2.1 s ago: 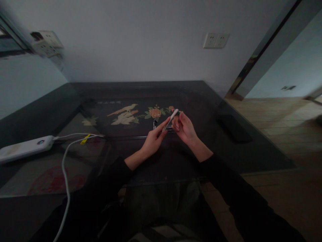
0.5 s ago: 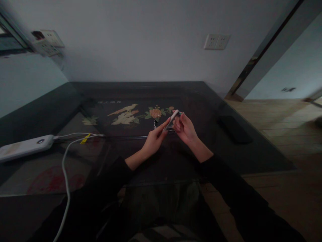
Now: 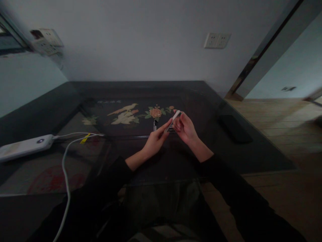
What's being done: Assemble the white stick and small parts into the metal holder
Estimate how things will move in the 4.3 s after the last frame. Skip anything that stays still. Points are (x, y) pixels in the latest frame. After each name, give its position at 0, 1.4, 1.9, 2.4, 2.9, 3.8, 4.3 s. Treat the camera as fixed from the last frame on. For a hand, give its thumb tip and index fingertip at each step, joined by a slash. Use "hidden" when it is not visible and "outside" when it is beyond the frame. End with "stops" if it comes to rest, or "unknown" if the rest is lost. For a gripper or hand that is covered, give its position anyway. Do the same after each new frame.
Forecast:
right hand: (181, 113)/(175, 114) (182, 112)/(174, 113) (183, 112)/(181, 121) (181, 113)/(175, 113) (181, 113)/(179, 119) (181, 113)/(179, 118) (182, 113)/(175, 114)

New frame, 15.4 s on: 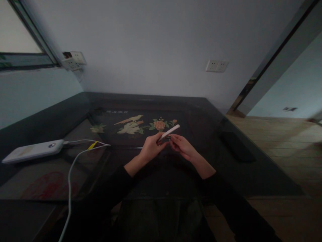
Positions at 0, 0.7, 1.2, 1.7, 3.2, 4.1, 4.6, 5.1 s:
white toothbrush-like stick: (169, 132) (169, 134) (167, 132) (167, 133) (163, 135) (163, 134) (161, 125) (174, 133)
silver metal nail clipper: (169, 137) (168, 139) (168, 137) (168, 138) (170, 143) (171, 143) (182, 131) (183, 129)
left hand: (167, 143)/(168, 136) (164, 141)/(166, 138) (165, 140)/(166, 136) (165, 140)/(165, 137) (170, 144)/(168, 140) (170, 144)/(169, 141) (164, 135)/(165, 125) (171, 145)/(172, 130)
right hand: (170, 136)/(168, 140) (167, 138)/(166, 142) (168, 138)/(169, 139) (169, 137)/(172, 139) (175, 142)/(163, 143) (176, 142)/(163, 143) (186, 130)/(174, 130) (186, 127)/(181, 136)

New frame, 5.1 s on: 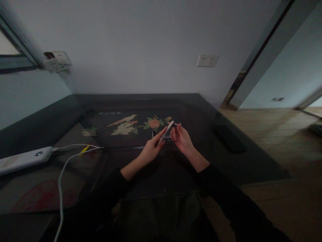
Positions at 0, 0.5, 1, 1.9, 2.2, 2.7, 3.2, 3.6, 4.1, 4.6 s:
right hand: (178, 123)/(175, 132) (177, 124)/(174, 133) (177, 125)/(169, 125) (175, 126)/(170, 127) (176, 126)/(170, 125) (177, 126)/(172, 130) (177, 125)/(171, 128) (177, 125)/(172, 130) (176, 126)/(169, 124) (177, 125)/(171, 128)

